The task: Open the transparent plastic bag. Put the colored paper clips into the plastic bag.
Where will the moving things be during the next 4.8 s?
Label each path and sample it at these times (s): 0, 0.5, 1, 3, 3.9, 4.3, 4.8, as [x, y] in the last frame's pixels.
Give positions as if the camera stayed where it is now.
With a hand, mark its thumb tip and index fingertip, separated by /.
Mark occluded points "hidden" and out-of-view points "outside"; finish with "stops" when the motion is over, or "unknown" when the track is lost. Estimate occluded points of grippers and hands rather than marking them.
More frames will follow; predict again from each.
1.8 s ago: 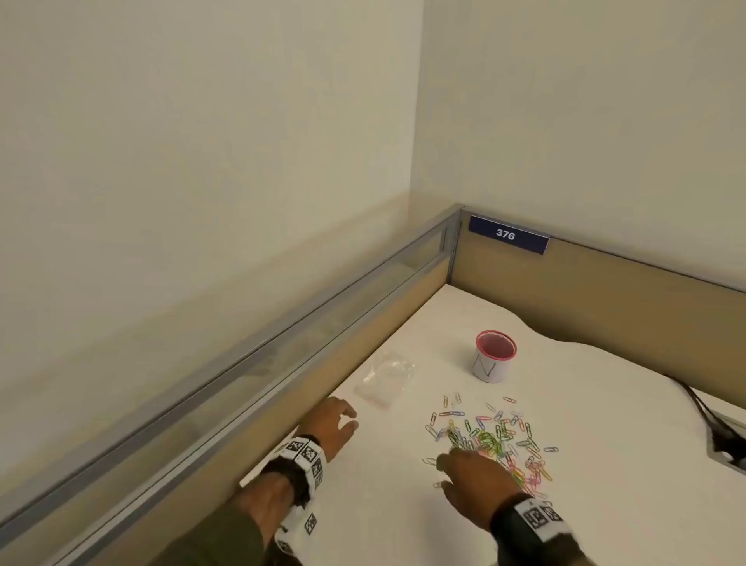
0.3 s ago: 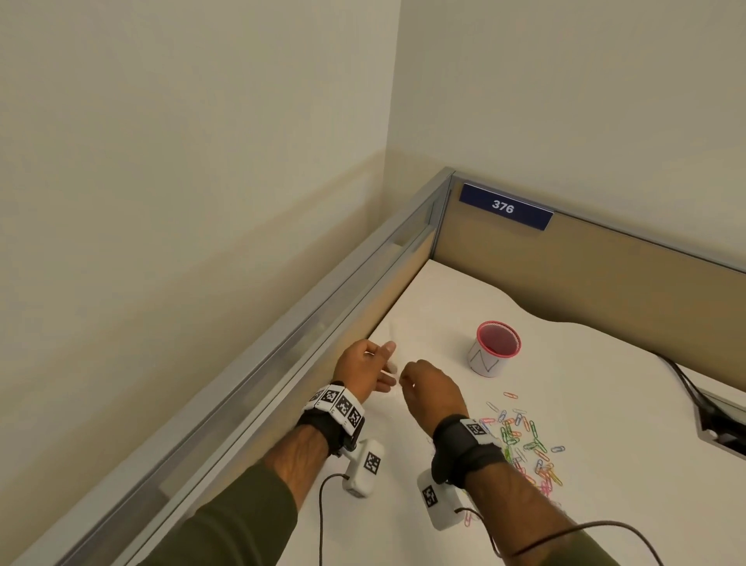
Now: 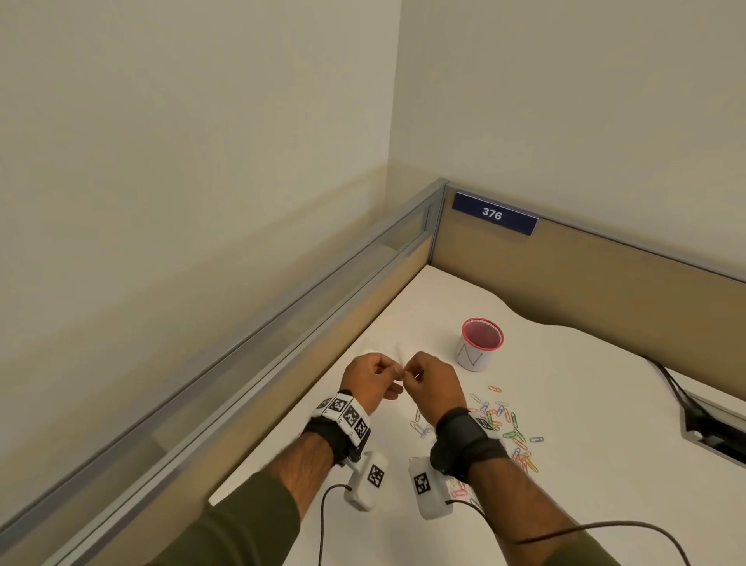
transparent plastic bag: [400, 361] [412, 382] [417, 369] [403, 379] [415, 381] [414, 362] [416, 375]
left hand: [397, 367]/[397, 371] [404, 385]/[408, 392] [406, 375]/[408, 382] [416, 393]/[411, 370] [439, 396]/[419, 347] [425, 380]/[413, 355] [429, 393]/[415, 357]
right hand: [404, 369]/[405, 375] [412, 386]/[416, 393] [414, 382]/[417, 387] [402, 371]/[402, 373] [419, 372]/[408, 364] [478, 353]/[470, 347] [506, 435]/[504, 429]

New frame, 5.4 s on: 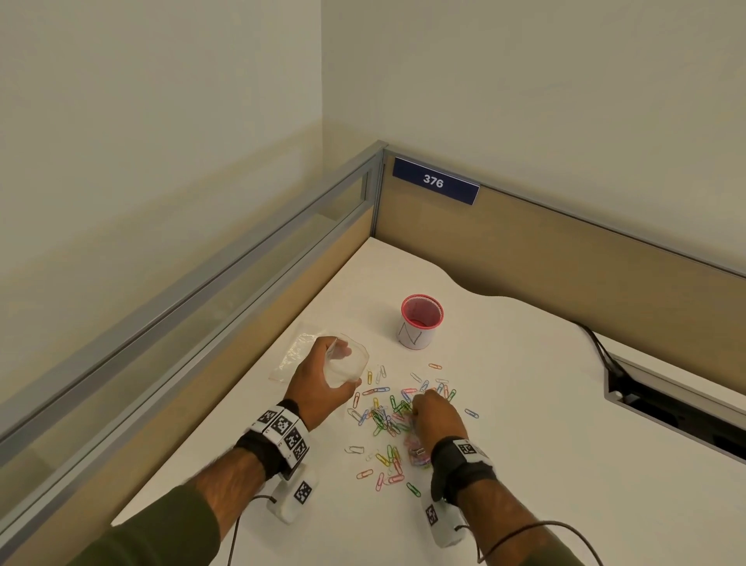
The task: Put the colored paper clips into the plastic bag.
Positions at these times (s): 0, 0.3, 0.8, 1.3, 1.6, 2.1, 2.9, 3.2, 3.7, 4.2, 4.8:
transparent plastic bag: [345, 364] [348, 364] [361, 367] [346, 364] [332, 365] [335, 369] [353, 370] [356, 371] [343, 361] [351, 359] [344, 359]
left hand: [359, 382]/[345, 348] [362, 382]/[348, 350] [379, 382]/[365, 347] [357, 381]/[344, 353] [345, 384]/[333, 354] [350, 388]/[335, 355] [368, 388]/[355, 355] [372, 385]/[360, 351] [356, 378]/[342, 348] [365, 374]/[352, 344] [360, 376]/[346, 343]
right hand: [417, 411]/[417, 409] [431, 393]/[426, 398] [371, 336]/[366, 337] [429, 393]/[435, 388] [425, 462]/[441, 442] [405, 444]/[415, 431] [412, 357]/[407, 352] [360, 346]/[357, 345] [482, 404]/[481, 395] [453, 386]/[446, 363] [395, 440]/[402, 402]

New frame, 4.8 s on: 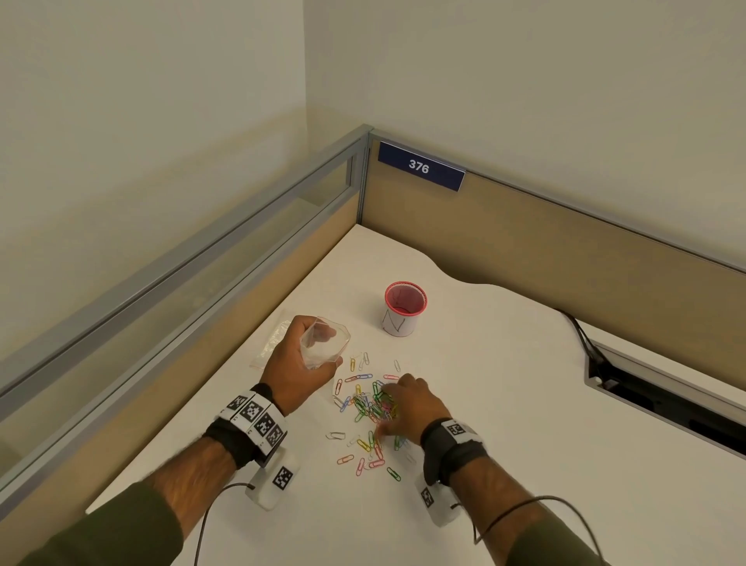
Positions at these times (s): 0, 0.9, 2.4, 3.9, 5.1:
transparent plastic bag: [323, 345] [333, 352] [304, 344] [327, 353] [300, 347]
left hand: [339, 362]/[325, 330] [347, 368]/[333, 337] [319, 358]/[304, 327] [342, 369]/[328, 338] [314, 360]/[301, 332]
right hand: [376, 426]/[384, 389] [380, 337]/[381, 336] [446, 417]/[443, 415] [404, 370]/[404, 369] [390, 397]/[387, 380]

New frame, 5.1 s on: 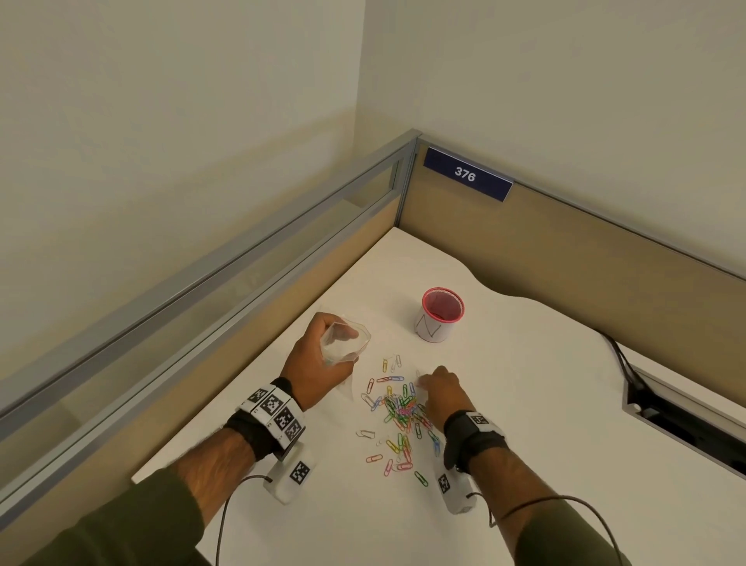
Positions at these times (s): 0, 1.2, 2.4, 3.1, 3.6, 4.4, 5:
transparent plastic bag: [344, 344] [364, 348] [352, 358] [348, 365] [345, 361] [358, 359] [355, 360]
left hand: [356, 358]/[346, 329] [375, 364]/[366, 334] [366, 373]/[353, 342] [368, 382]/[353, 347] [361, 376]/[348, 343] [374, 374]/[360, 342] [371, 373]/[358, 342]
right hand: [422, 403]/[419, 385] [435, 389]/[433, 391] [474, 462]/[481, 453] [412, 465]/[411, 460] [376, 443]/[370, 441] [399, 440]/[394, 443] [399, 429]/[406, 415]

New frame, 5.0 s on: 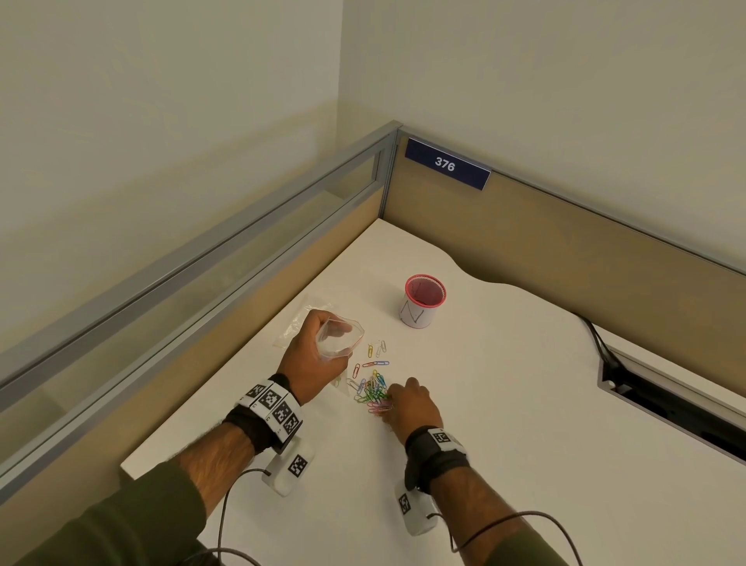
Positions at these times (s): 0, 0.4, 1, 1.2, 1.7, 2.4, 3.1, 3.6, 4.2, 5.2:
transparent plastic bag: [338, 341] [340, 338] [364, 341] [361, 345] [331, 329] [314, 318] [336, 326] [352, 331] [362, 332] [337, 330]
pile of colored paper clips: [373, 390] [376, 397] [378, 397] [378, 397] [378, 397] [373, 387] [376, 400] [390, 402] [390, 402] [391, 411]
small bunch of colored paper clips: hidden hidden hidden hidden hidden hidden [380, 386] [408, 340] [368, 314] hidden
left hand: [354, 353]/[341, 324] [352, 350]/[341, 320] [372, 356]/[364, 326] [379, 355]/[367, 326] [343, 344]/[332, 314] [326, 331]/[317, 303] [349, 337]/[336, 310] [363, 346]/[354, 318] [375, 345]/[368, 316] [349, 343]/[340, 314]
right hand: [384, 409]/[391, 396] [408, 396]/[405, 399] [382, 319]/[374, 319] [373, 328]/[362, 328] [411, 348]/[401, 342] [384, 386]/[377, 368] [384, 383]/[382, 380] [409, 333]/[407, 327] [377, 309]/[371, 306] [393, 439]/[415, 412]

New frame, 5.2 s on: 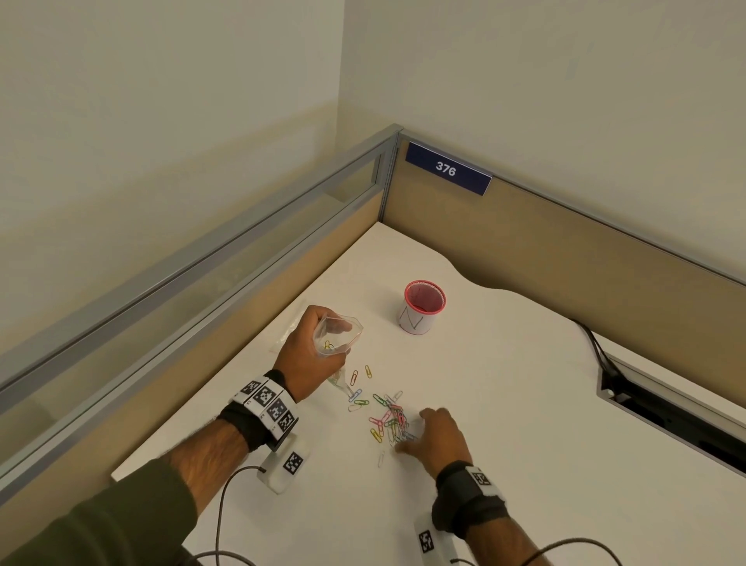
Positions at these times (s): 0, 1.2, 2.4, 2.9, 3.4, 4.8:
transparent plastic bag: [336, 338] [341, 336] [359, 342] [357, 346] [348, 333] [327, 327]
pile of colored paper clips: [389, 420] [374, 411] [373, 415] [373, 415] [373, 415] hidden
left hand: [347, 352]/[338, 322] [352, 348]/[343, 319] [368, 357]/[360, 326] [382, 372]/[361, 317] [362, 349]/[352, 329] [342, 337]/[332, 320]
right hand: [391, 449]/[414, 422] [398, 401]/[398, 403] [373, 318]/[373, 313] [374, 318]/[371, 323] [413, 365]/[416, 373] [359, 410]/[355, 398]

